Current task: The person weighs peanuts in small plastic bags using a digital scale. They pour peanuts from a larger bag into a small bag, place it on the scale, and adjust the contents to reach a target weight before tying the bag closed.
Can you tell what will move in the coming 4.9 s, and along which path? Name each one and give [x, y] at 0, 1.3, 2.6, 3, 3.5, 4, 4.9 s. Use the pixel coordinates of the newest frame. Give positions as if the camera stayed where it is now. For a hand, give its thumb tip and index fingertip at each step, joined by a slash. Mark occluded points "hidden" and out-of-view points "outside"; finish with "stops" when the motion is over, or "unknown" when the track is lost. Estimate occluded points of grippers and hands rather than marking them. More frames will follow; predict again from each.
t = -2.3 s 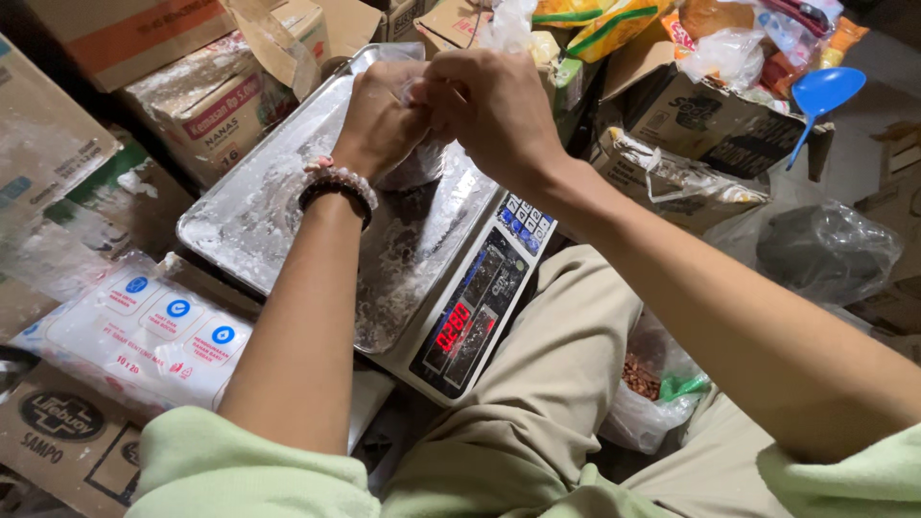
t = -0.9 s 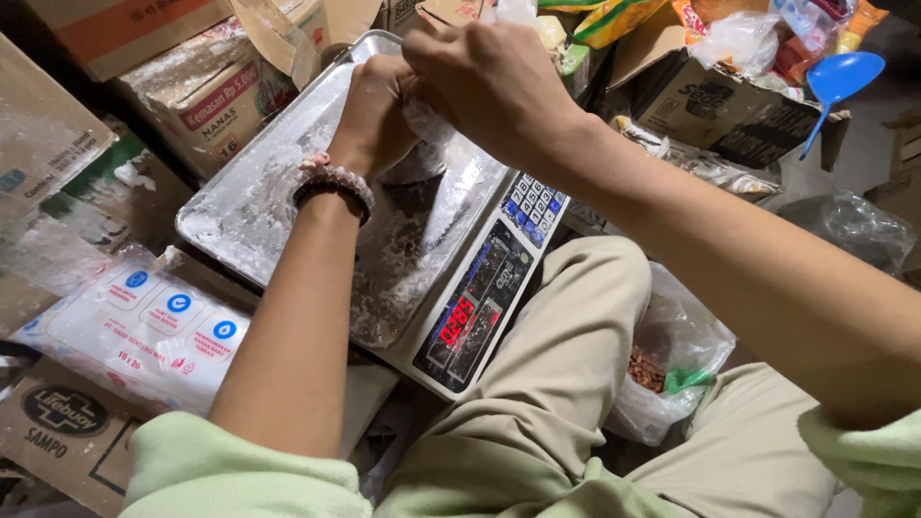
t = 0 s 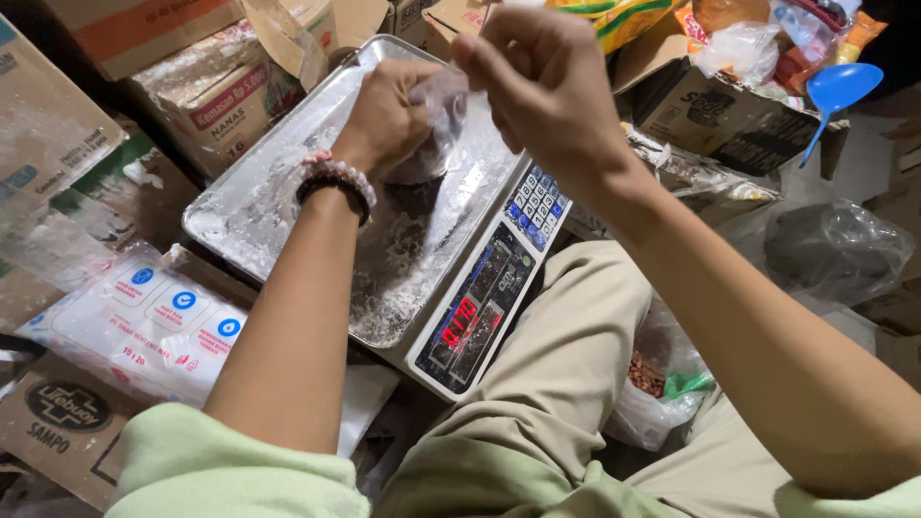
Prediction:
small clear bag of peanuts: [432, 137] [427, 142] hidden hidden hidden [350, 194] [362, 175]
left hand: [456, 89]/[458, 111] [422, 176]/[397, 123] [380, 82]/[359, 77] [395, 97]/[382, 116] [399, 81]/[384, 119] [403, 75]/[389, 109] [413, 81]/[390, 107]
right hand: [460, 41]/[478, 89] [426, 20]/[439, 20] [374, 103]/[349, 28] [400, 109]/[426, 125] [366, 101]/[393, 156] [376, 144]/[391, 160] [366, 95]/[358, 115]

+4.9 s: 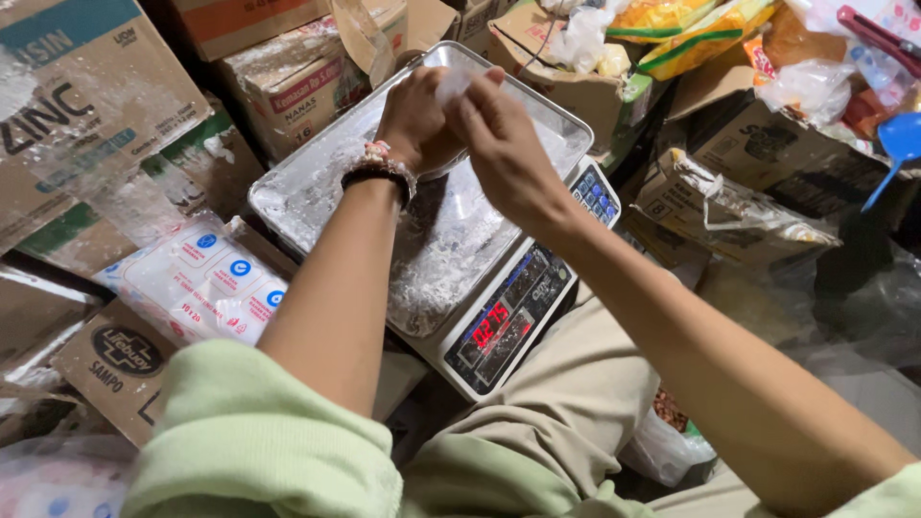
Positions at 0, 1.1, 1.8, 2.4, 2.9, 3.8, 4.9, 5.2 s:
small clear bag of peanuts: [435, 176] [458, 149] [441, 166] [447, 173] [486, 172] [466, 149] [462, 165] [443, 156]
left hand: [493, 95]/[466, 116] [472, 74]/[480, 90] [473, 86]/[485, 99] [496, 78]/[486, 114] unknown
right hand: [455, 102]/[443, 119] [505, 8]/[506, 46] [506, 84]/[483, 37] [521, 103]/[523, 93] [507, 79]/[500, 73] [496, 44]/[481, 71] [492, 167]/[474, 175] [463, 223]/[448, 229]

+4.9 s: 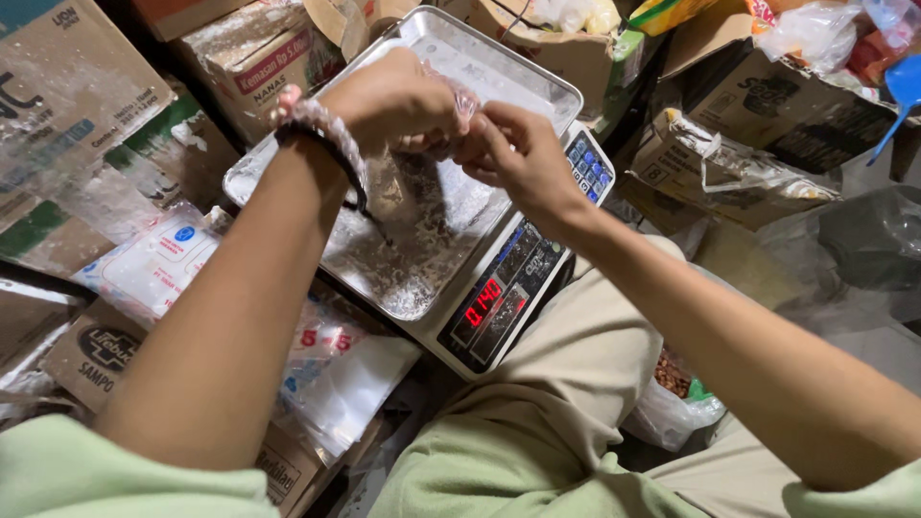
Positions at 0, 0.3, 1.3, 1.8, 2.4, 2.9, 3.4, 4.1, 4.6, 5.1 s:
small clear bag of peanuts: [446, 122] [425, 115] [428, 165] [435, 154] [439, 144] [437, 149] [432, 148] [455, 149] [464, 135] [452, 125]
left hand: [458, 121]/[452, 130] [453, 176]/[436, 194] [413, 179]/[404, 171] [424, 125]/[427, 116] [433, 94]/[428, 91] [431, 87]/[425, 74] [424, 73]/[429, 81] [442, 67]/[438, 71] [445, 76]/[451, 45] [444, 74]/[442, 61]
right hand: [476, 122]/[460, 133] [452, 183]/[438, 191] [427, 169]/[449, 91] [442, 128]/[459, 56] [445, 86]/[444, 81] [447, 82]/[452, 83] [444, 100]/[439, 94] [444, 76]/[455, 77] [459, 51]/[454, 50] [483, 31]/[475, 32]

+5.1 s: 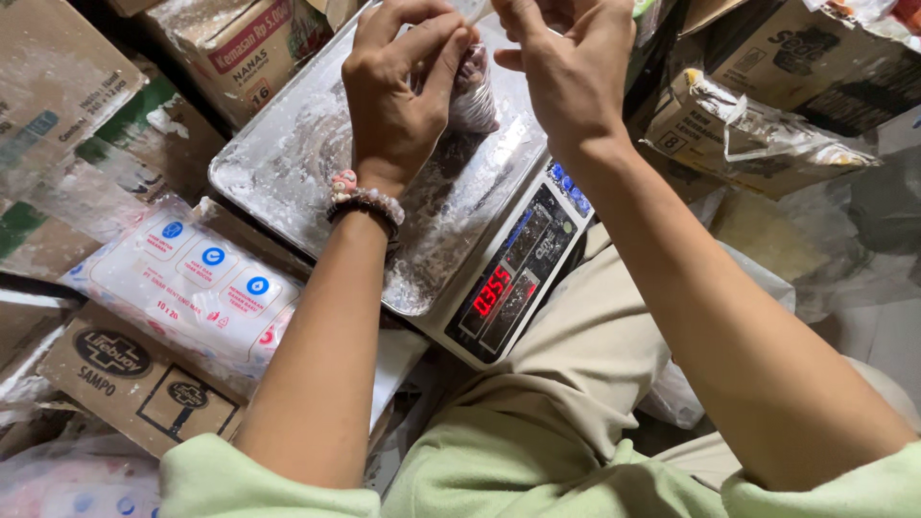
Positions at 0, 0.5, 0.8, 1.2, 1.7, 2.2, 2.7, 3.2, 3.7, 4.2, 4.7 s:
small clear bag of peanuts: [471, 89] [457, 83] [468, 136] [484, 150] [508, 163] [609, 203] [735, 278] [874, 377] outside outside outside
left hand: [464, 33]/[462, 19] [451, 56]/[451, 21] [433, 92]/[451, 75] [459, 112]/[471, 91] [493, 135]/[510, 116] [603, 190]/[625, 163] [734, 274]/[753, 240] [885, 391]/[906, 336] outside outside outside
right hand: outside [536, 15]/[520, 45] [495, 111]/[493, 112] [509, 122]/[501, 123] [544, 143]/[535, 135] [653, 205]/[640, 181] [785, 309]/[774, 270] outside/[903, 378] outside outside outside

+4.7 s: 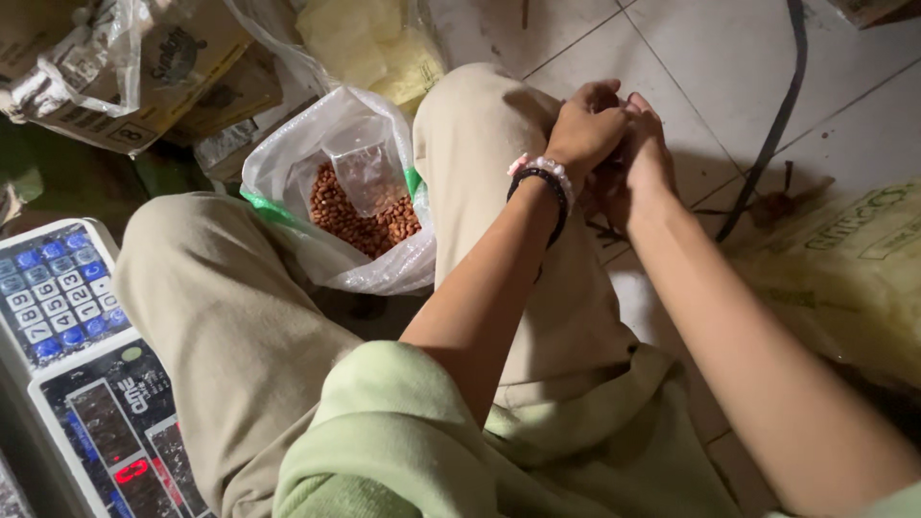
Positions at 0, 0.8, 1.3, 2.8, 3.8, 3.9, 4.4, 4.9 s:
small clear bag of peanuts: [610, 165] [608, 167] [548, 168] hidden hidden hidden hidden hidden
left hand: [625, 107]/[618, 87] [630, 116]/[641, 114] [544, 119]/[562, 103] [43, 515]/[62, 467] outside outside outside outside
right hand: [635, 98]/[605, 105] [628, 113]/[607, 111] [553, 119]/[540, 89] outside outside outside outside outside

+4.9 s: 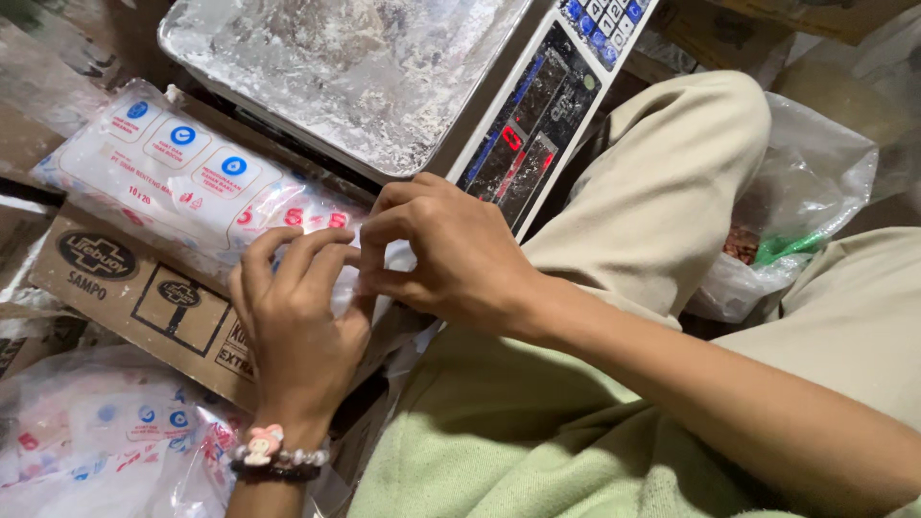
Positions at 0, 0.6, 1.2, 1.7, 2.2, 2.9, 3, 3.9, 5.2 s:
empty small clear plastic bag: [360, 273] [366, 252] [372, 234] [377, 198] [460, 111] [560, 87] [573, 84] [761, 147] [854, 215]
left hand: [363, 286]/[356, 256] [354, 265]/[348, 236] [403, 223]/[373, 188] [402, 201]/[372, 202] [365, 160]/[364, 163] [477, 49]/[481, 78] [498, 28]/[506, 63] unknown
right hand: [362, 287]/[377, 262] [386, 266]/[366, 228] [381, 213]/[381, 197] [427, 161]/[409, 152] outside/[631, 26] [764, 46]/[741, 65] [777, 48]/[760, 71] [876, 126]/[844, 131] [875, 221]/outside

